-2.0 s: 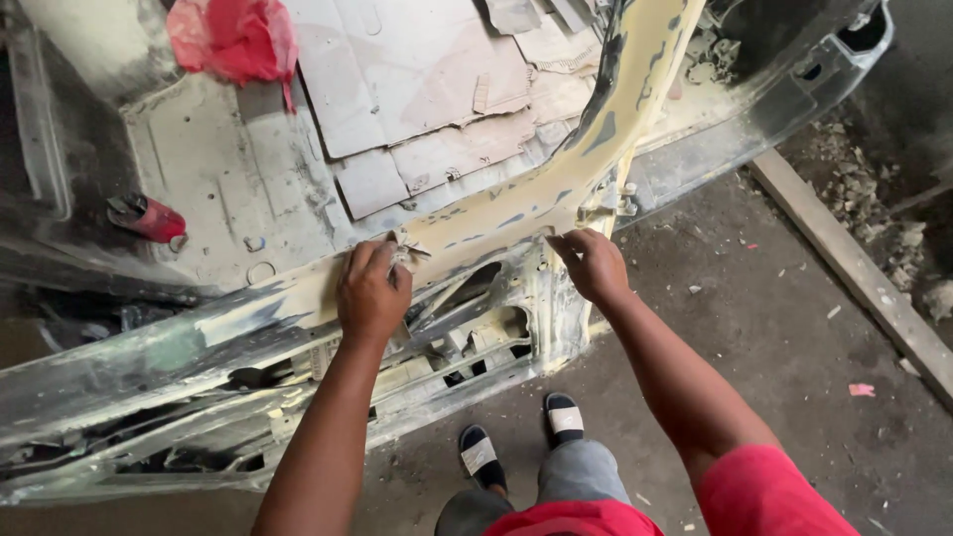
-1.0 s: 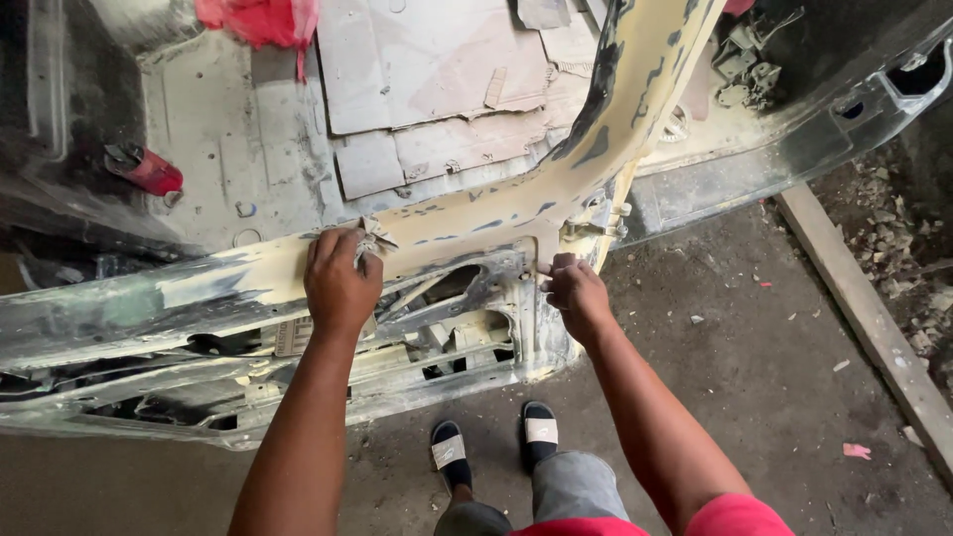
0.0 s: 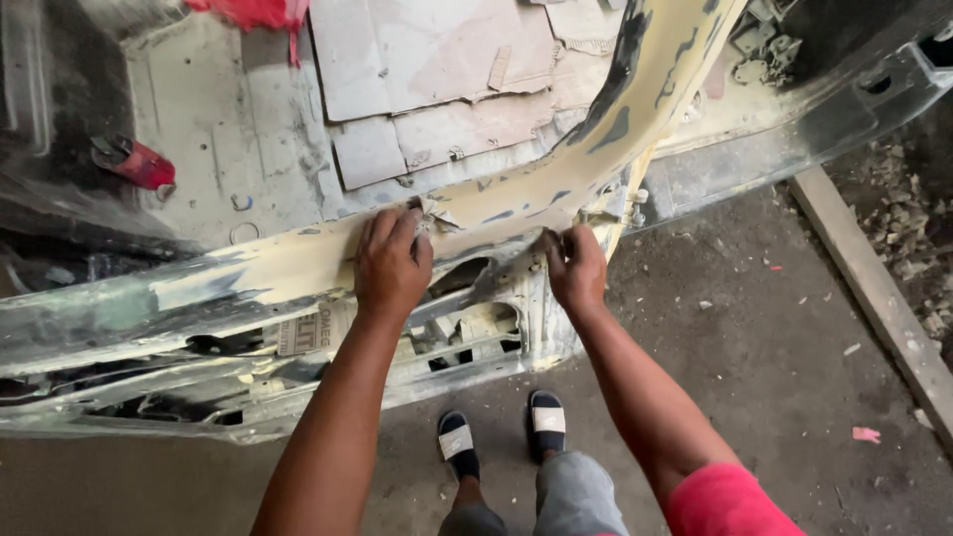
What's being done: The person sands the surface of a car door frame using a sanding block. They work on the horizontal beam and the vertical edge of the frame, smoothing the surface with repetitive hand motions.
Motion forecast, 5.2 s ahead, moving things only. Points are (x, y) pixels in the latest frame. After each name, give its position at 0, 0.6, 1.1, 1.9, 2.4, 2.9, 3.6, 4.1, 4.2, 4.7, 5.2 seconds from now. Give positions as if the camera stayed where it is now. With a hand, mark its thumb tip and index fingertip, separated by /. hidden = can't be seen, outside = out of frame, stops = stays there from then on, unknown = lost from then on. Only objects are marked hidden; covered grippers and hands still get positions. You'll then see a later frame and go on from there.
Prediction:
crumpled off-white rag: (433, 220) (434, 222) (435, 229) (509, 209) (520, 214) (407, 245) (262, 255) (323, 272) (263, 278) (234, 285) (220, 289)
reddish-brown sanding block: (551, 240) (552, 245) (548, 279) (549, 245) (574, 267) (600, 299) (590, 205) (459, 233) (452, 230) (269, 285) (274, 289)
left hand: (424, 244)/(418, 220) (424, 245)/(419, 220) (425, 243)/(421, 219) (494, 233)/(496, 207) (502, 226)/(504, 199) (402, 263)/(400, 242) (287, 284)/(281, 288) (315, 288)/(316, 271) (264, 301)/(263, 286) (230, 306)/(227, 291) (218, 308)/(208, 288)
right hand: (546, 248)/(564, 250) (549, 250)/(564, 254) (549, 274)/(563, 277) (545, 252)/(562, 257) (564, 262)/(580, 264) (592, 305)/(609, 300) (584, 201)/(594, 194) (454, 235)/(467, 227) (453, 233)/(455, 229) (286, 319)/(261, 287) (283, 354)/(251, 294)

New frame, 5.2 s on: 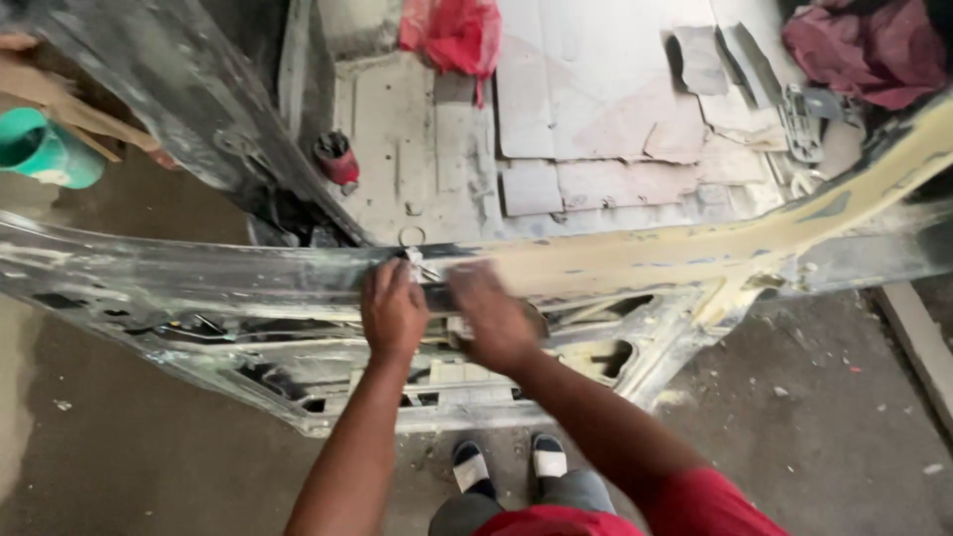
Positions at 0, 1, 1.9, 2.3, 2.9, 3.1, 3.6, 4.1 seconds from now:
crumpled off-white rag: (417, 266) (461, 264) (460, 257) (473, 263) (520, 262) (541, 262) (548, 261) (555, 262)
reddish-brown sanding block: (468, 275) (669, 255) (502, 269) (597, 266) (636, 262) (605, 269) (630, 255) (593, 256)
left hand: (411, 283)/(407, 263) (456, 280)/(451, 261) (459, 275)/(453, 259) (468, 276)/(464, 257) (517, 275)/(514, 257) (537, 277)/(535, 257) (543, 274)/(541, 256) (544, 277)/(548, 256)
right hand: (456, 336)/(453, 276) (615, 299)/(644, 248) (472, 331)/(478, 280) (565, 307)/(574, 262) (600, 302)/(605, 280) (583, 313)/(587, 268) (603, 299)/(603, 266) (567, 314)/(571, 260)

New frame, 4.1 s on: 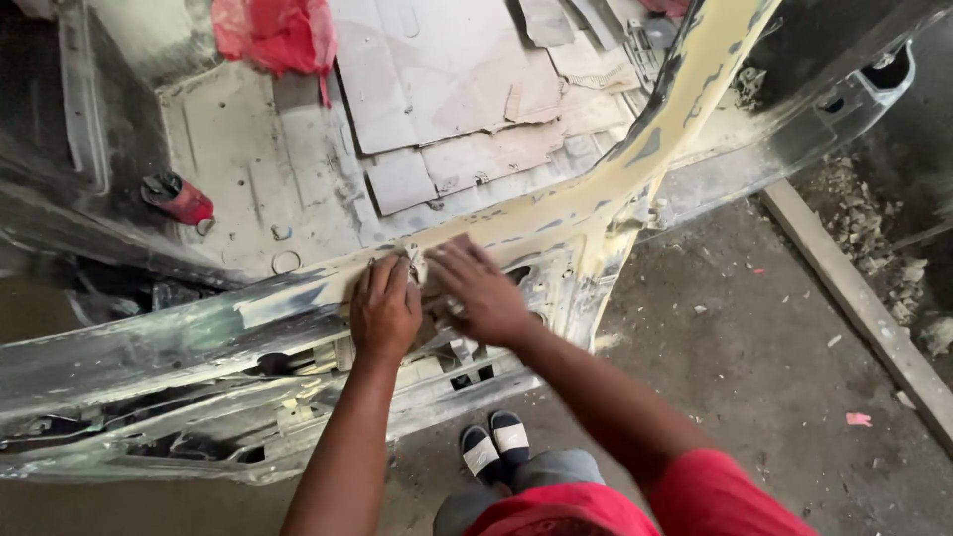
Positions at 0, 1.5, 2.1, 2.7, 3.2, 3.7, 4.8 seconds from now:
crumpled off-white rag: (415, 264) (351, 290) (346, 291) (319, 298) (309, 299) (302, 301) (297, 304)
reddish-brown sanding block: (454, 249) (463, 252) (457, 262) (422, 280) (437, 269) (418, 278) (332, 302)
left hand: (408, 282)/(406, 259) (349, 307)/(341, 286) (348, 308)/(334, 288) (316, 314)/(307, 297) (310, 314)/(299, 300) (304, 319)/(292, 306) (298, 322)/(285, 307)
right hand: (444, 312)/(430, 259) (485, 305)/(440, 267) (476, 299)/(437, 279) (450, 306)/(411, 298) (470, 310)/(429, 296) (447, 311)/(412, 299) (373, 342)/(345, 330)

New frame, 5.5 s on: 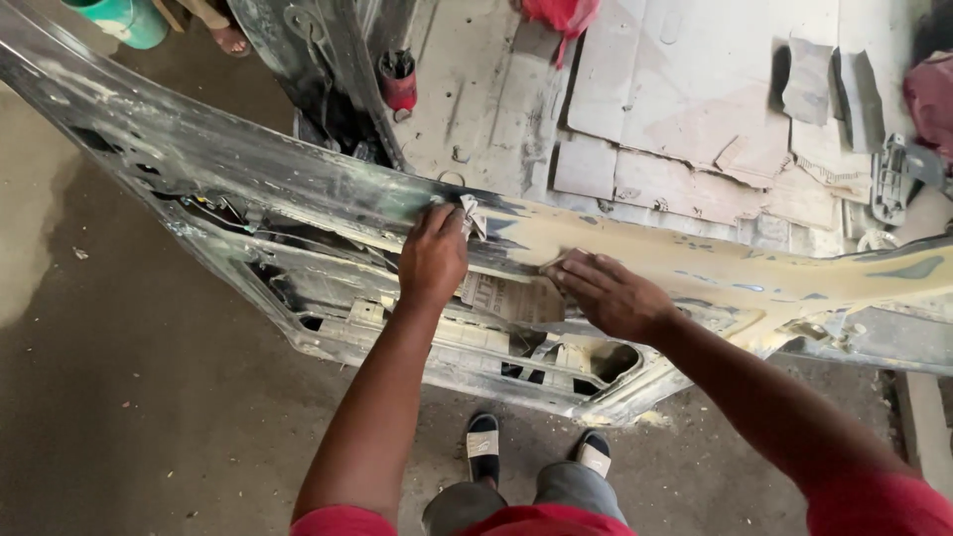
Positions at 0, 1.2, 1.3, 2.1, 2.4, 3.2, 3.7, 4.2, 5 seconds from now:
crumpled off-white rag: (471, 217) (485, 220) (610, 240) (677, 271) (716, 259) (702, 273) (643, 280) (446, 261) (553, 225)
reddish-brown sanding block: (567, 264) (782, 299) (784, 320) (815, 397) (832, 412) (827, 401) (767, 394) (736, 390) (712, 263)
left hand: (458, 230)/(460, 212) (482, 234)/(482, 212) (607, 248)/(610, 236) (665, 282)/(675, 262) (717, 262)/(717, 265) (695, 276)/(694, 260) (662, 300)/(653, 288) (472, 275)/(462, 271) (489, 213)/(486, 198)
right hand: (581, 304)/(554, 277) (792, 305)/(796, 292) (801, 323)/(802, 310) (830, 399)/(821, 385) (845, 411)/(835, 397) (838, 404)/(830, 391) (779, 394)/(772, 384) (747, 390)/(742, 380) (709, 272)/(705, 264)

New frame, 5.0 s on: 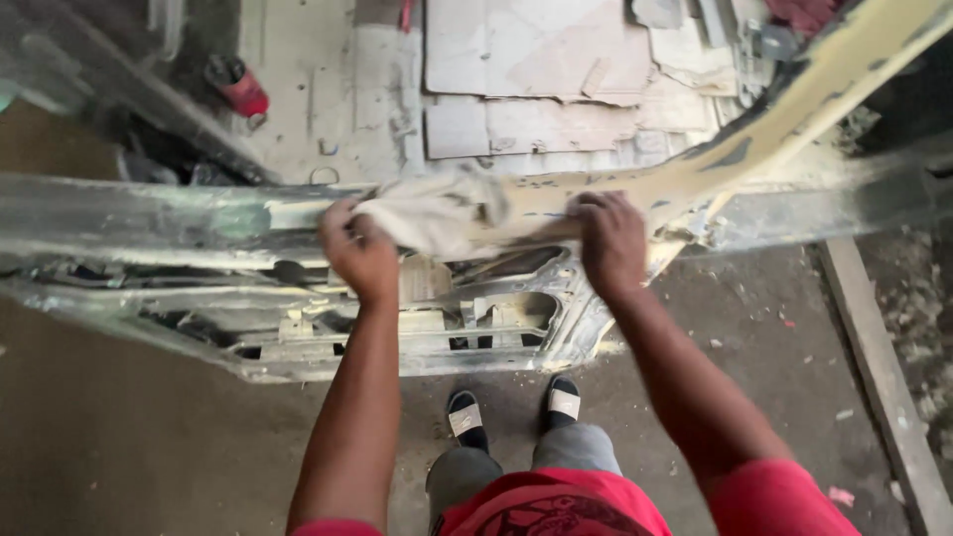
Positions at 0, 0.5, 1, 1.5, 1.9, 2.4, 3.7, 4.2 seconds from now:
crumpled off-white rag: (429, 211) (312, 204) (356, 207) (385, 215) (471, 233) (572, 217) (578, 201) (547, 204)
reddish-brown sanding block: (587, 207) (621, 207) (602, 216) (608, 219) (707, 168) (724, 128) (654, 214) (673, 202)
left hand: (360, 217)/(351, 202) (381, 248)/(360, 210) (424, 274)/(403, 223) (452, 278)/(432, 226) (535, 292)/(511, 235) (621, 278)/(606, 222) (597, 265)/(606, 212) (580, 276)/(576, 216)
right hand: (586, 217)/(580, 210) (569, 238)/(591, 194) (547, 256)/(573, 201) (599, 253)/(596, 213) (720, 215)/(700, 180) (719, 195)/(714, 145) (635, 260)/(646, 203) (661, 257)/(651, 203)

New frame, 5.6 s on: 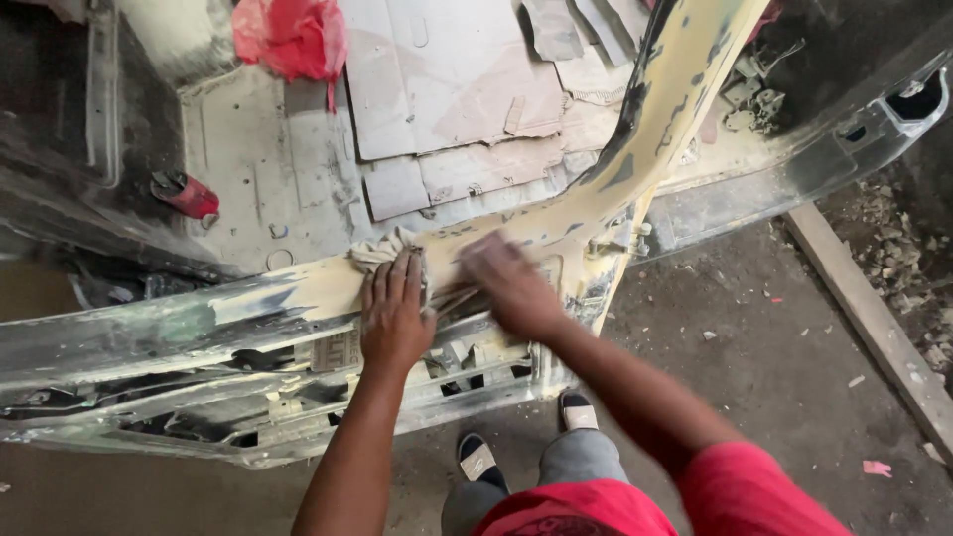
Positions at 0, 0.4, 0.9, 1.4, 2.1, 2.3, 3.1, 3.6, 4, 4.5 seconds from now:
crumpled off-white rag: (386, 252) (379, 251) (362, 257) (355, 258) (469, 223) (481, 214) (481, 231) (484, 226) (479, 224) (472, 227)
reddish-brown sanding block: (482, 253) (451, 260) (537, 250) (571, 250) (558, 273) (550, 309) (566, 299) (563, 308) (561, 288) (570, 288)
left hand: (425, 304)/(414, 250) (414, 310)/(404, 257) (410, 314)/(389, 259) (413, 314)/(380, 261) (505, 298)/(494, 237) (517, 286)/(506, 226) (533, 297)/(506, 238) (536, 299)/(508, 237) (533, 298)/(506, 239) (531, 289)/(498, 241)
right hand: (503, 284)/(466, 257) (445, 314)/(424, 270) (487, 252)/(552, 235) (539, 241)/(589, 235) (542, 273)/(566, 270) (536, 291)/(563, 293) (537, 303)/(566, 297) (545, 293)/(568, 294) (547, 276)/(575, 279) (552, 304)/(580, 281)

